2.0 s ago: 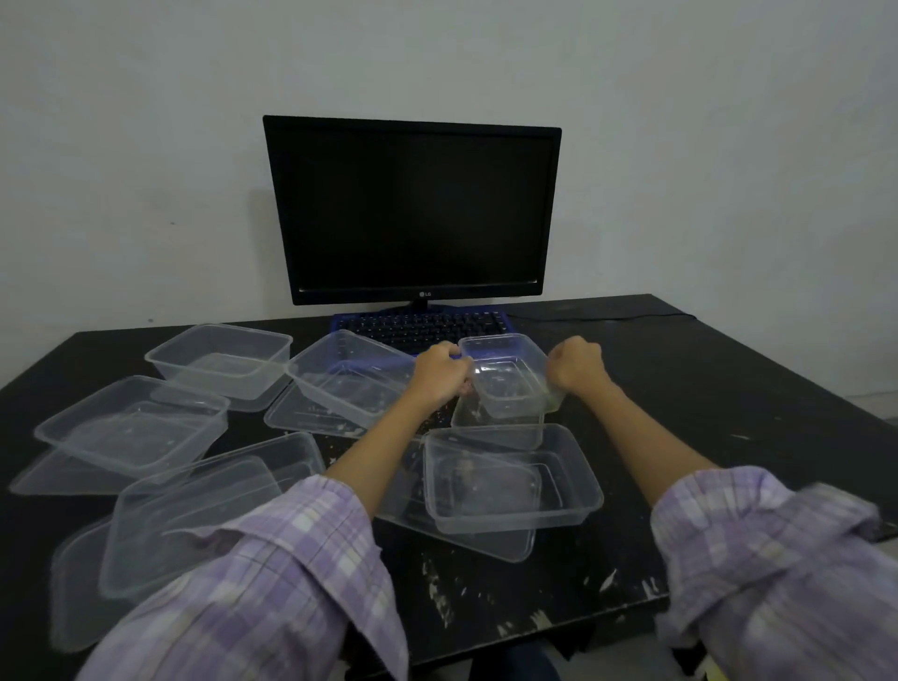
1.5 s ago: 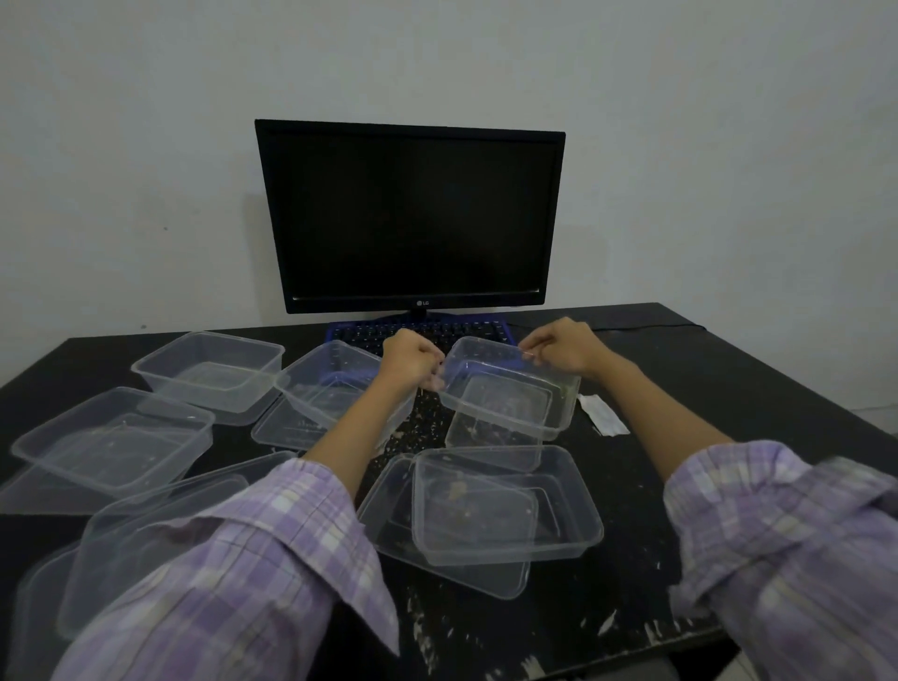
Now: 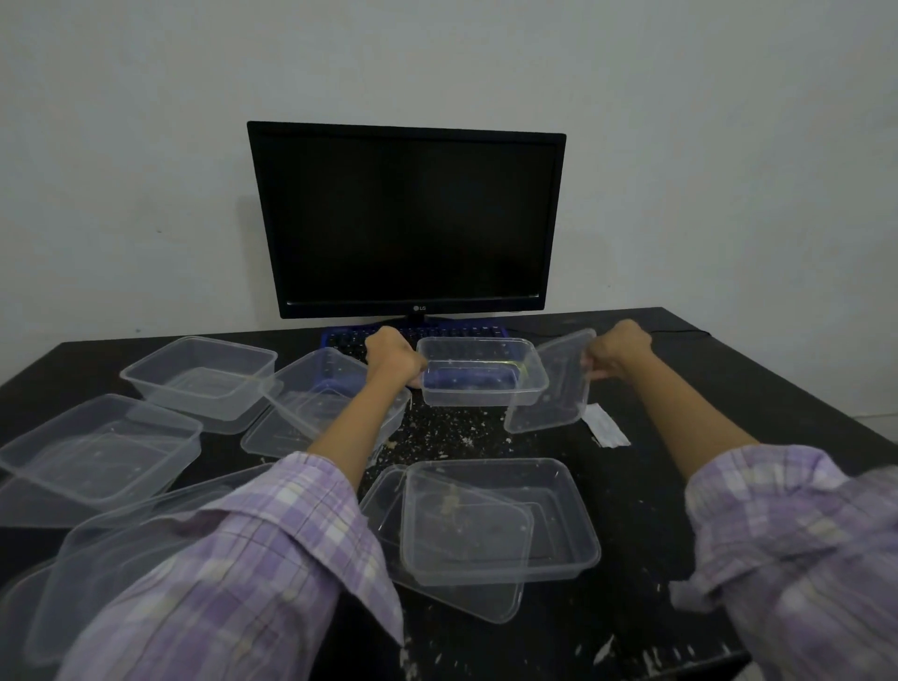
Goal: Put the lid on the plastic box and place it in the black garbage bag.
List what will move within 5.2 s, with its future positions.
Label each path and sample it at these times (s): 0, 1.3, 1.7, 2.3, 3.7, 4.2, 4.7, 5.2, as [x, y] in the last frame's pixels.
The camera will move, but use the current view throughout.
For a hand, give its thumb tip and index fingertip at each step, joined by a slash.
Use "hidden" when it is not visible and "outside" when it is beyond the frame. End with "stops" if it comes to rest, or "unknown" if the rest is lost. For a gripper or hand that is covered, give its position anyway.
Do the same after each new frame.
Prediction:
clear plastic box: [480, 372] [493, 403] [493, 403] [493, 403] [490, 404] [490, 403] [496, 374] [486, 365]
clear plastic lid: [551, 382] [496, 347] [493, 377] [490, 389] [489, 391] [490, 390] [496, 361] [486, 351]
left hand: [420, 366]/[412, 362] [446, 349]/[446, 349] [424, 378]/[426, 376] [420, 396]/[425, 390] [431, 412]/[438, 413] [435, 405]/[429, 387] [431, 372]/[434, 357] [416, 357]/[420, 340]
right hand: [590, 363]/[593, 354] [548, 350]/[567, 339] [551, 378]/[548, 375] [544, 385]/[542, 377] [548, 386]/[543, 376] [548, 398]/[552, 387] [555, 368]/[550, 363] [548, 363]/[543, 358]

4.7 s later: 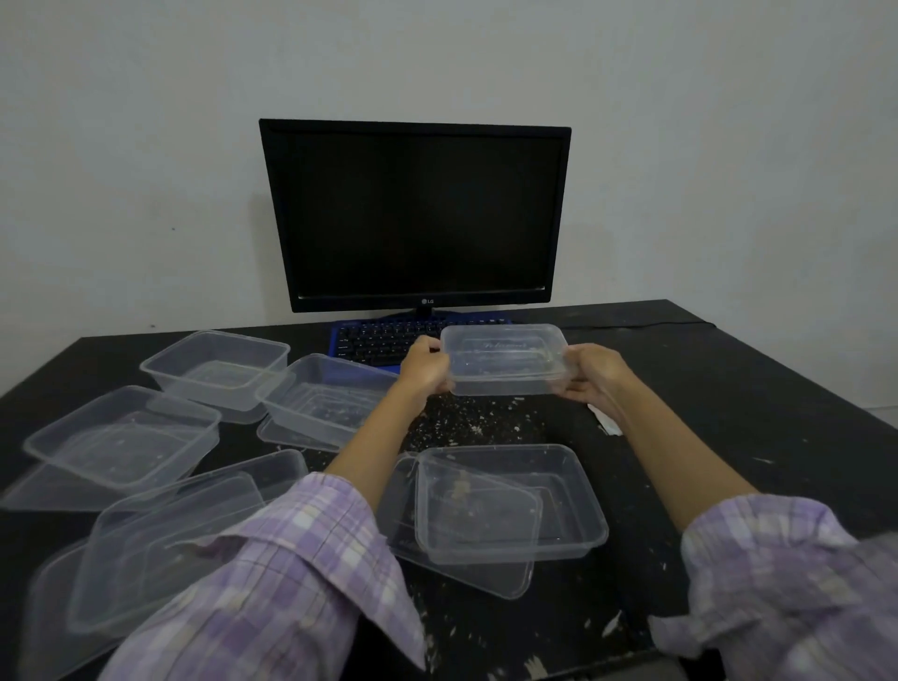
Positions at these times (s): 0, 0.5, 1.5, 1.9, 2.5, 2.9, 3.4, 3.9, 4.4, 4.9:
clear plastic box: [504, 364] [495, 354] outside outside outside outside hidden hidden hidden hidden
clear plastic lid: [504, 351] [494, 341] outside outside outside outside hidden hidden hidden hidden
clear plastic box: [509, 503] [509, 503] [509, 503] [509, 503] [509, 503] [509, 503] [509, 503] [509, 503] [505, 498] [500, 418]
left hand: [440, 363]/[443, 348] [426, 347]/[430, 331] outside outside outside outside outside [77, 646]/[102, 635] [429, 490]/[420, 468] [446, 401]/[440, 401]
right hand: [562, 357]/[557, 353] [555, 352]/[551, 347] [82, 612]/[77, 605] outside outside outside outside outside [557, 484]/[578, 448] [555, 395]/[565, 389]

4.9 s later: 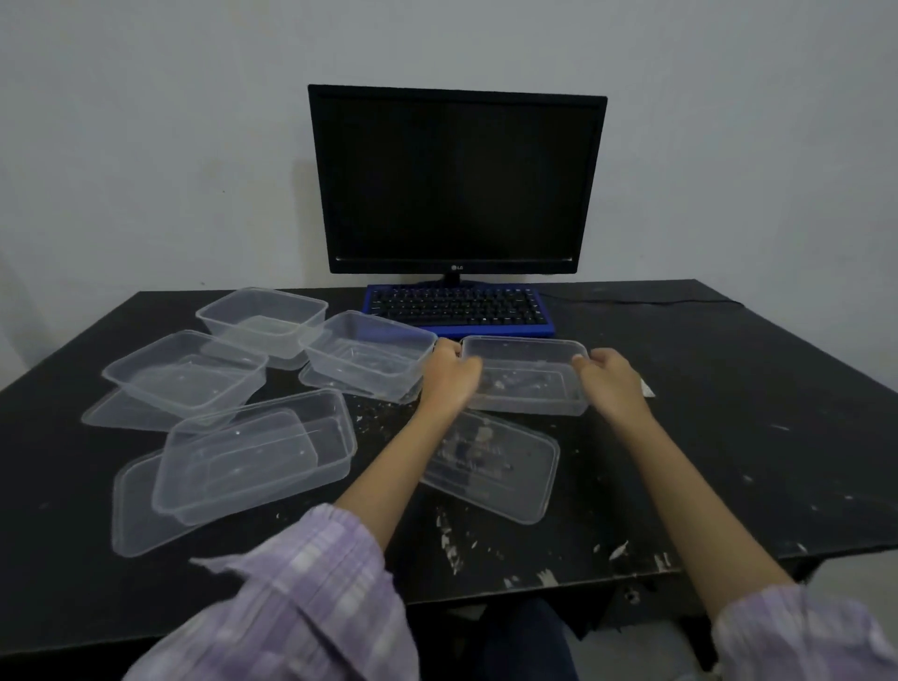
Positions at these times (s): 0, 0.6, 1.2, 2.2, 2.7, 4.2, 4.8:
clear plastic box: [523, 375] [521, 354] stops
clear plastic lid: [488, 465] [488, 465] [491, 460] [552, 309] [527, 339] [519, 352] [522, 347]
left hand: [474, 354]/[468, 355] [479, 346]/[466, 341] [458, 416]/[423, 381] [480, 296]/[480, 283] [468, 344]/[471, 330] [477, 352]/[465, 322] [472, 345]/[470, 342]
right hand: [577, 354]/[587, 351] [577, 346]/[599, 337] [565, 438]/[555, 447] [618, 321]/[626, 298] [574, 358]/[583, 329] [561, 348]/[567, 333] [569, 345]/[577, 330]

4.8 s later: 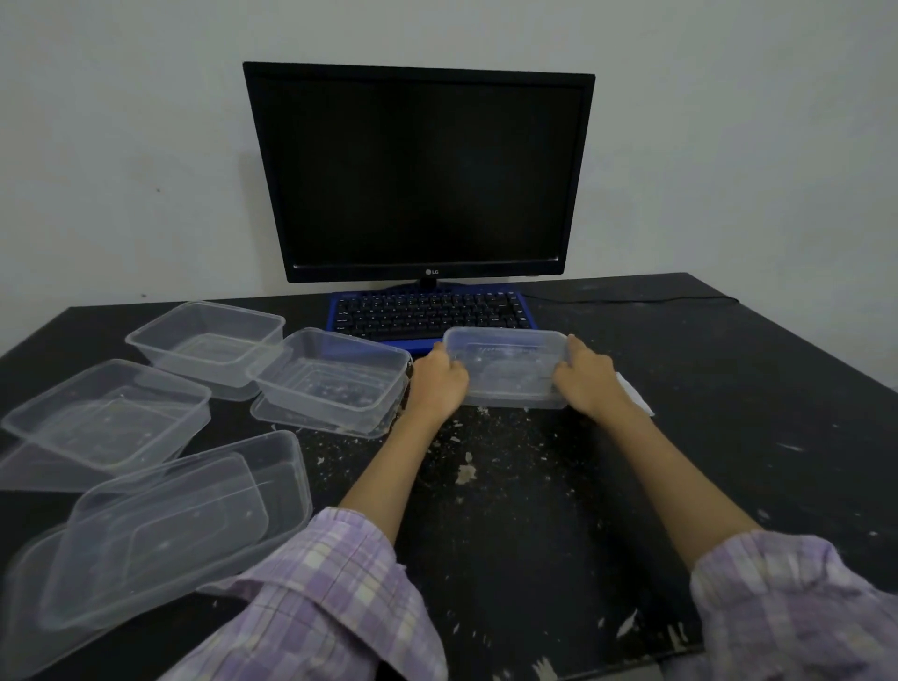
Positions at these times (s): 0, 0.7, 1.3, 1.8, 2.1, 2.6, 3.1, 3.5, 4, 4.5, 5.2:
clear plastic box: [507, 372] [442, 392] outside outside outside hidden hidden hidden hidden hidden hidden
clear plastic lid: [507, 361] [442, 364] outside outside outside hidden hidden hidden hidden hidden hidden
clear plastic box: [180, 528] [180, 528] [180, 528] [180, 528] [180, 528] [180, 528] [180, 528] [181, 536] [278, 501] [403, 485] [401, 497]
left hand: [450, 364]/[449, 358] [334, 357]/[362, 356] outside outside outside outside outside [7, 588]/[6, 544] [163, 515]/[172, 488] [310, 475]/[311, 449] [16, 561]/outside
right hand: [560, 361]/[567, 341] [519, 361]/[502, 346] outside outside outside outside outside [232, 550]/[222, 510] [363, 483]/[375, 451] [488, 486]/[497, 454] [195, 521]/[219, 499]

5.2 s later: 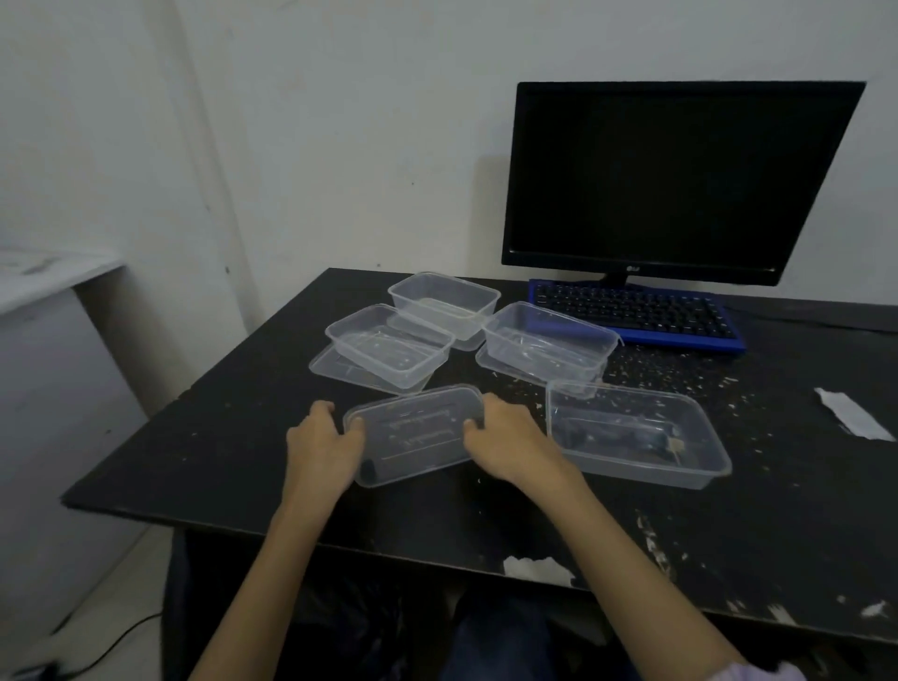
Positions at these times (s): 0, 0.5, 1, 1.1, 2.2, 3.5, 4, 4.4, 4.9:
clear plastic box: [634, 435] [634, 435] [634, 435] [634, 435] [623, 442] [602, 428] [359, 537] [279, 657] [308, 635]
clear plastic lid: [415, 435] [477, 358] [632, 382] [638, 396] [625, 423] [603, 412] [353, 526] [269, 658] [300, 635]
black garbage bag: [295, 611] [295, 611] [295, 611] [295, 611] [295, 611] [295, 611] [295, 611] [295, 611] outside
left hand: [357, 415]/[329, 403] [398, 328]/[419, 329] [544, 363]/[554, 348] [551, 389]/[559, 357] [547, 407]/[536, 384] [515, 392]/[516, 372] [242, 493]/[269, 469] [160, 623]/[187, 609] outside
right hand: [469, 418]/[474, 411] [561, 324]/[564, 304] [720, 381]/[722, 382] [720, 401]/[727, 389] [708, 430]/[707, 411] [681, 414]/[666, 398] [449, 513]/[448, 473] [339, 660]/[357, 587] [335, 629]/[366, 566]

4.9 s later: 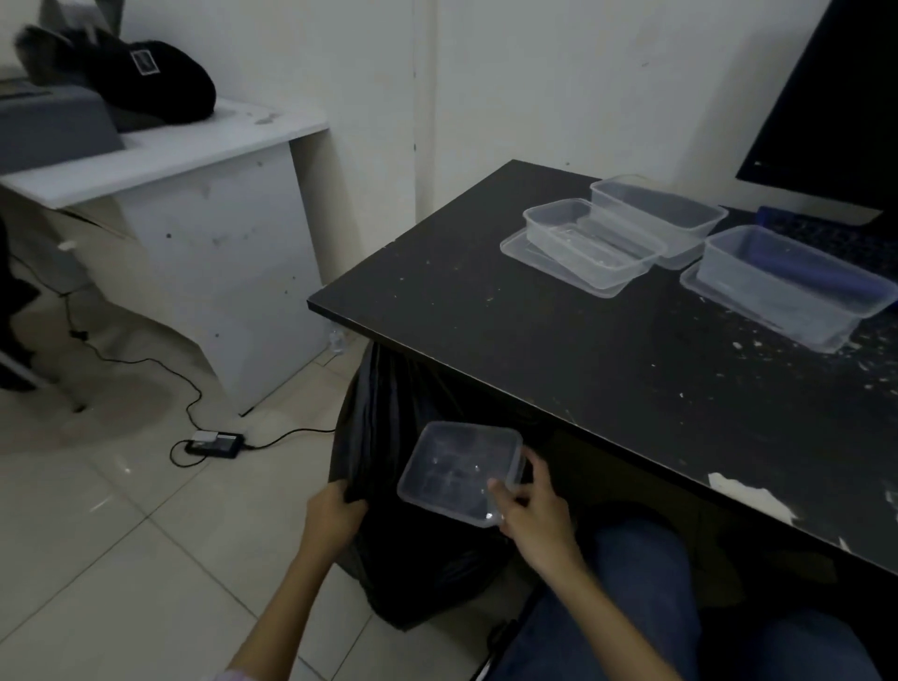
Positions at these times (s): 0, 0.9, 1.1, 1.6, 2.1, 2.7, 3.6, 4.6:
clear plastic box: [793, 285] [793, 285] [793, 285] [793, 285] [778, 271] [868, 358] [845, 388] [845, 388]
clear plastic lid: [768, 305] [768, 305] [768, 305] [768, 305] [768, 305] [768, 305] [784, 291] outside
black garbage bag: [425, 498] [432, 503] [471, 492] [471, 492] hidden hidden hidden hidden
left hand: [359, 507]/[361, 504] [378, 474]/[381, 460] [429, 436]/[438, 431] [683, 318]/[692, 315] [729, 251]/[714, 247] [778, 293]/[785, 321] [733, 243]/[718, 269] [815, 191]/[823, 219]
right hand: [489, 479]/[518, 442] [451, 482]/[442, 458] [496, 466]/[479, 447] [784, 394]/[761, 378] [857, 297]/[838, 310] outside [881, 316]/[863, 328] outside

